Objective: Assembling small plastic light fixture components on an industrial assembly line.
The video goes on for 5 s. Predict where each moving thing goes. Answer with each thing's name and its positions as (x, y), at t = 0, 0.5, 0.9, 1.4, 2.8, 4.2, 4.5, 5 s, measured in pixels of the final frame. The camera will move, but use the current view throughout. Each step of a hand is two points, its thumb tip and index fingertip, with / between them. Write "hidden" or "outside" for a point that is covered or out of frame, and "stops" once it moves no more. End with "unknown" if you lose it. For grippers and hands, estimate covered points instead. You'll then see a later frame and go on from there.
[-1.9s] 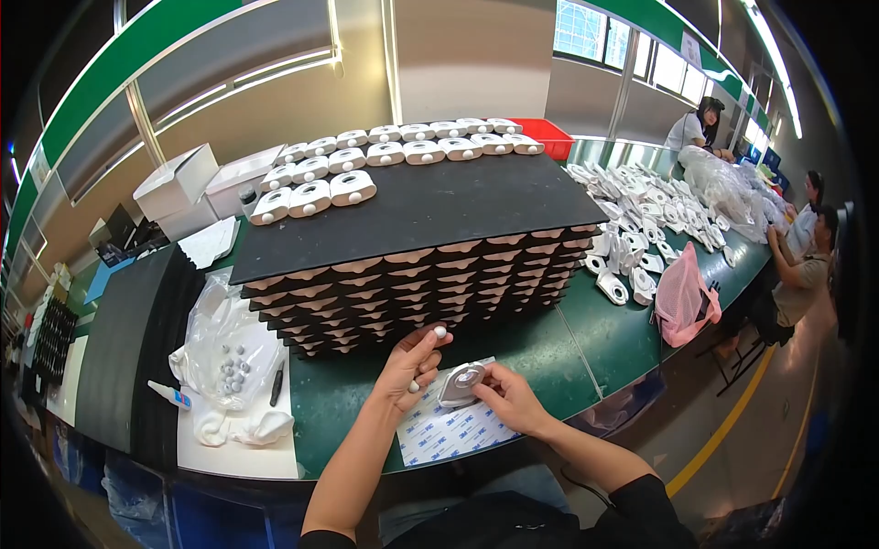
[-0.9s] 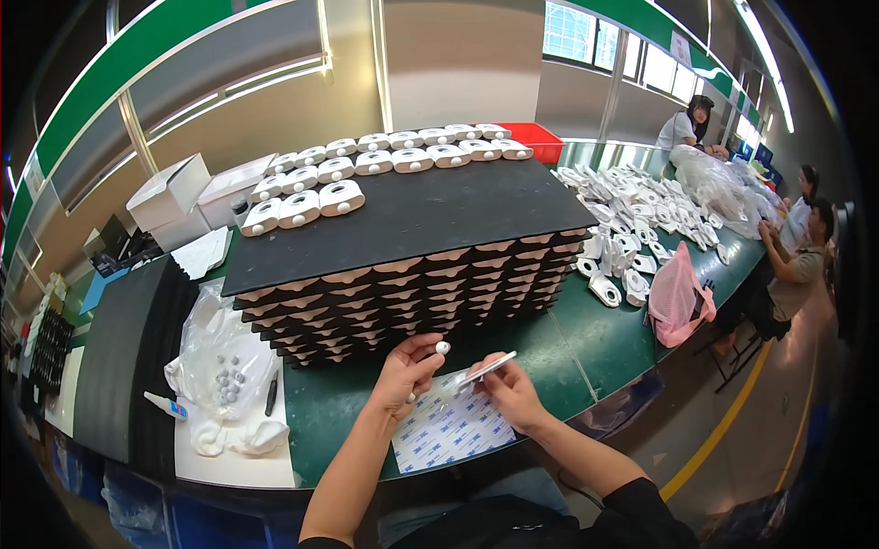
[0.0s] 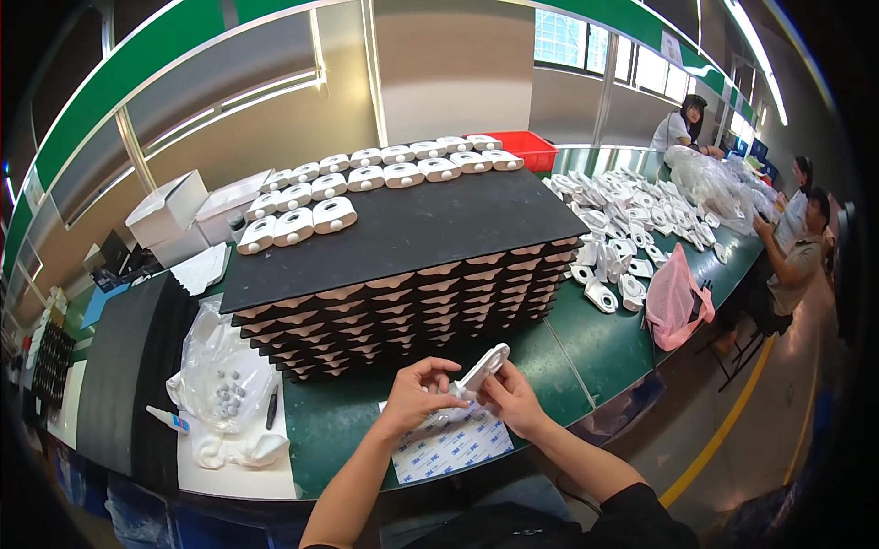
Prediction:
white plastic fixture housing: (479, 372) (404, 201) (380, 209) stops
white plastic fixture housing: hidden hidden hidden hidden (535, 358) (474, 389) (496, 368) (489, 377)
handful of small white caps: (434, 388) (403, 398) (407, 389) (415, 379) (419, 374) (426, 375) (441, 379) (441, 391)
left hand: (465, 406)/(460, 372) (416, 357)/(421, 356) (414, 376)/(416, 356) (416, 359)/(425, 354) (428, 361)/(430, 352) (437, 366)/(435, 356) (455, 381)/(453, 372) (458, 397)/(454, 393)
right hand: (486, 379)/(479, 368) (428, 202)/(428, 178) (396, 188)/(402, 192) (613, 250)/(619, 246) (550, 360)/(552, 353) (477, 396)/(474, 387) (499, 373)/(493, 365) (491, 379)/(487, 377)

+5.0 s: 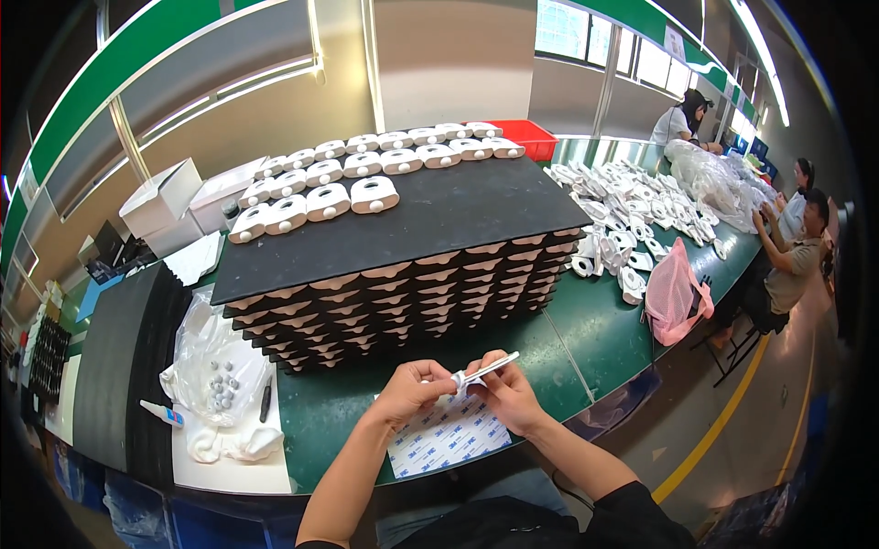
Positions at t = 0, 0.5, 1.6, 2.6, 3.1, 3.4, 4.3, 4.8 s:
white plastic fixture housing: (486, 369) (445, 249) (416, 190) stops
white plastic fixture housing: hidden hidden (627, 284) (459, 390) (445, 398) (441, 408) (487, 361) (477, 366)
handful of small white caps: (437, 383) (410, 380) (419, 363) (413, 365) (412, 364) (412, 364) (443, 374) (427, 386)
left hand: (454, 390)/(450, 386) (410, 349)/(431, 359) (412, 344)/(425, 356) (416, 345)/(424, 347) (415, 347)/(425, 338) (417, 351)/(423, 337) (455, 384)/(452, 367) (460, 398)/(459, 373)
right hand: (488, 371)/(484, 370) (474, 260)/(473, 241) (615, 276)/(636, 279) (477, 395)/(472, 388) (463, 401)/(461, 394) (461, 408)/(456, 397) (491, 364)/(481, 358) (484, 371)/(474, 363)

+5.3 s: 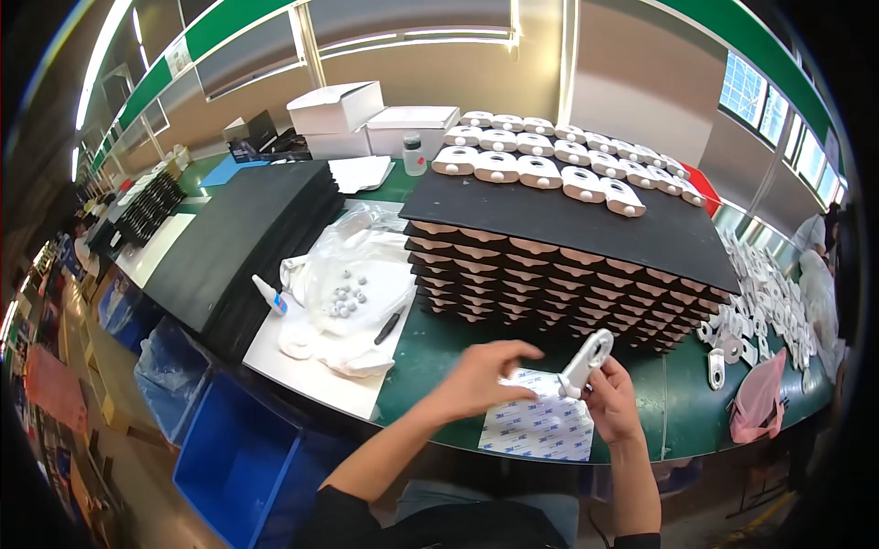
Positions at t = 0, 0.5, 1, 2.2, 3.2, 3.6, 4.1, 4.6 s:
white plastic fixture housing: (586, 362) (467, 351) (458, 363) (655, 208) stops
white plastic fixture housing: hidden hidden hidden hidden (680, 380) (564, 389) (559, 393) (574, 388)
handful of small white caps: hidden hidden hidden (449, 367) (558, 353) (558, 342) stops
white wiping cloth: (336, 353) (350, 366) (450, 406) (327, 347) stops
left hand: (528, 396)/(534, 357) (389, 363)/(385, 359) (451, 395)/(452, 388) (470, 348)/(470, 342) (557, 361)/(561, 345) (558, 343)/(562, 342) stops
right hand: (591, 370)/(585, 355) (485, 349)/(482, 334) (471, 366)/(469, 343) (694, 208)/(689, 206) (671, 392)/(680, 384) (574, 401)/(574, 391) (568, 403)/(571, 392) (578, 397)/(577, 389)

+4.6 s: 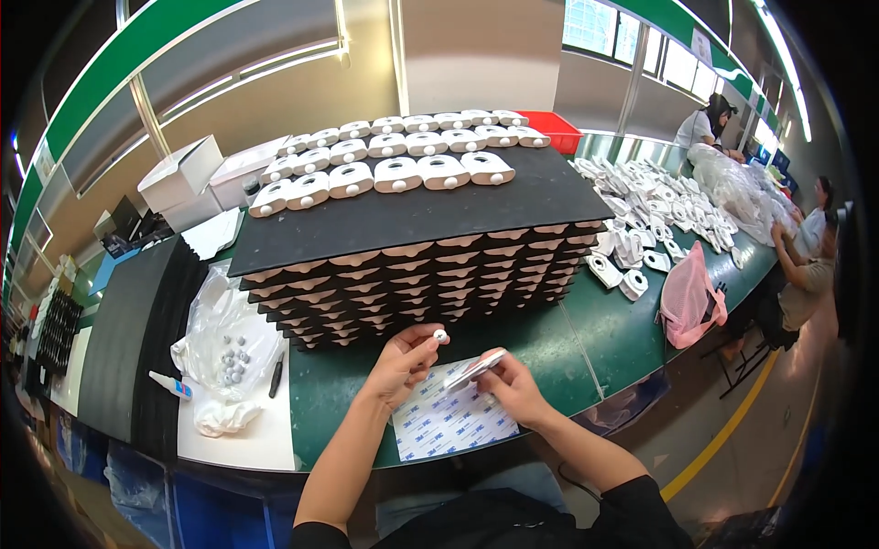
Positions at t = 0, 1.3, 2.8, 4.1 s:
white plastic fixture housing: (474, 371) (499, 346) (537, 151) (521, 162)
handful of small white caps: (439, 336) (455, 355) (403, 372) (429, 339)
left hand: (437, 342)/(442, 332) (459, 369)/(458, 350) (413, 328)/(422, 334) (426, 338)/(434, 330)
right hand: (482, 377)/(477, 370) (501, 353)/(499, 345) (546, 147)/(546, 140) (560, 332)/(564, 329)

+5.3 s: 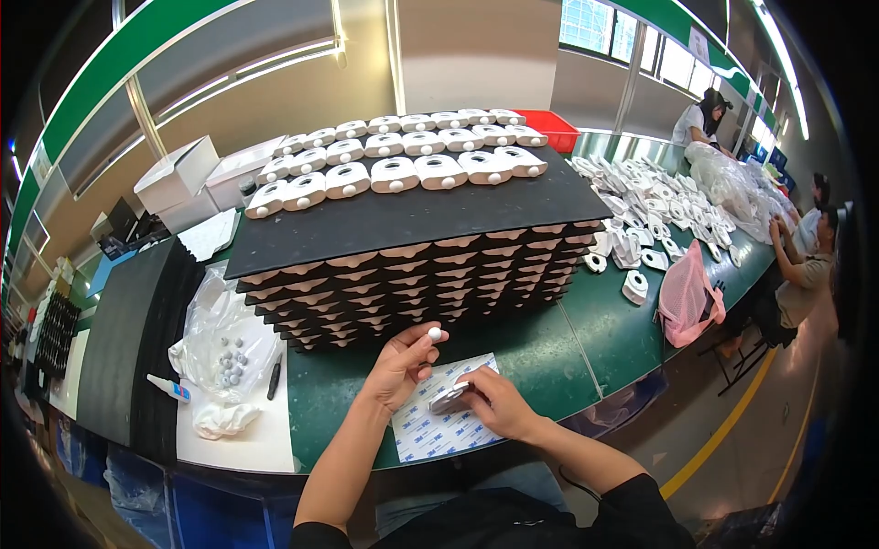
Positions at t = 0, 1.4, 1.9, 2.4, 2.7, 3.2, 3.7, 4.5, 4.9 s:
white plastic fixture housing: (450, 397) (505, 343) (497, 348) (490, 350) (497, 320) (560, 157) (553, 163) stops
white plastic fixture housing: hidden hidden hidden hidden hidden hidden (637, 286) (601, 315) (569, 313)
handful of small white caps: (434, 334) (455, 352) (459, 356) hidden hidden hidden hidden hidden hidden
left hand: (432, 339)/(437, 328) (454, 357)/(458, 348) (455, 356)/(463, 357) (459, 363)/(454, 377) (452, 354)/(454, 368) (424, 330)/(446, 349) (431, 330)/(450, 349) (282, 362)/(275, 356) (243, 348)/(234, 339)
right hand: (469, 395)/(465, 383) (506, 351)/(503, 341) (498, 352)/(495, 344) (493, 357)/(491, 348) (517, 317)/(516, 305) (570, 150)/(568, 158) (610, 185)/(612, 189) (606, 322)/(607, 310) (587, 314)/(583, 307)

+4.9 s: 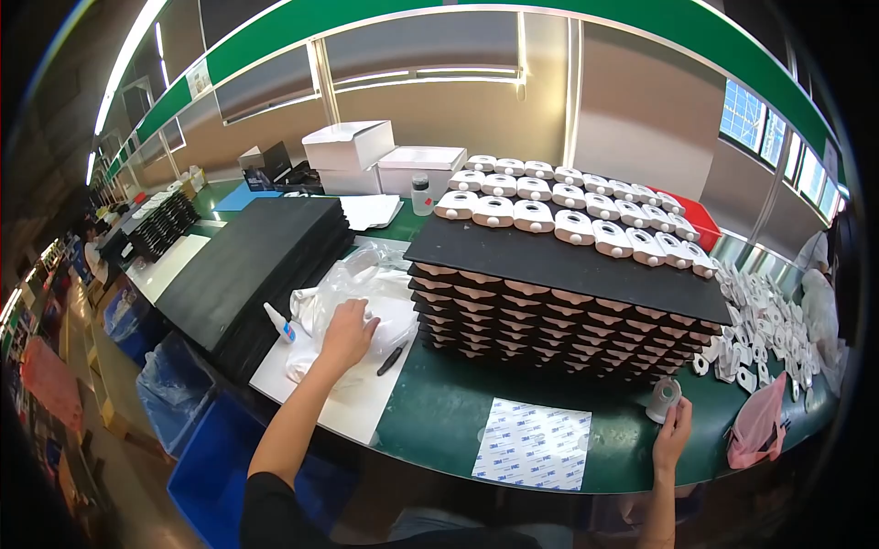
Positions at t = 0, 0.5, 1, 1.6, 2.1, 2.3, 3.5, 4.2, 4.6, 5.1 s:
white plastic fixture housing: (663, 399) (661, 401) (600, 414) (549, 424) (544, 434) (580, 417) (601, 394) (599, 394) (590, 393) (473, 240)
handful of small white caps: hidden hidden (475, 388) (534, 389) (536, 391) (541, 387) (543, 395) (536, 396) (529, 397) (522, 387)
left hand: (370, 320)/(363, 308) (374, 310)/(365, 307) (483, 368)/(492, 375) (549, 383)/(553, 377) (549, 381)/(555, 380) (552, 393)/(557, 381) (557, 408)/(562, 393) (559, 414)/(561, 400) (557, 418)/(547, 409) (534, 355)/(540, 373)
right hand: (676, 407)/(675, 400) (669, 409)/(668, 405) (604, 427)/(606, 419) (558, 433)/(559, 422) (555, 440)/(556, 427) (572, 426)/(576, 419) (596, 405)/(595, 391) (592, 408)/(590, 393) (588, 408)/(589, 392) (490, 241)/(493, 223)

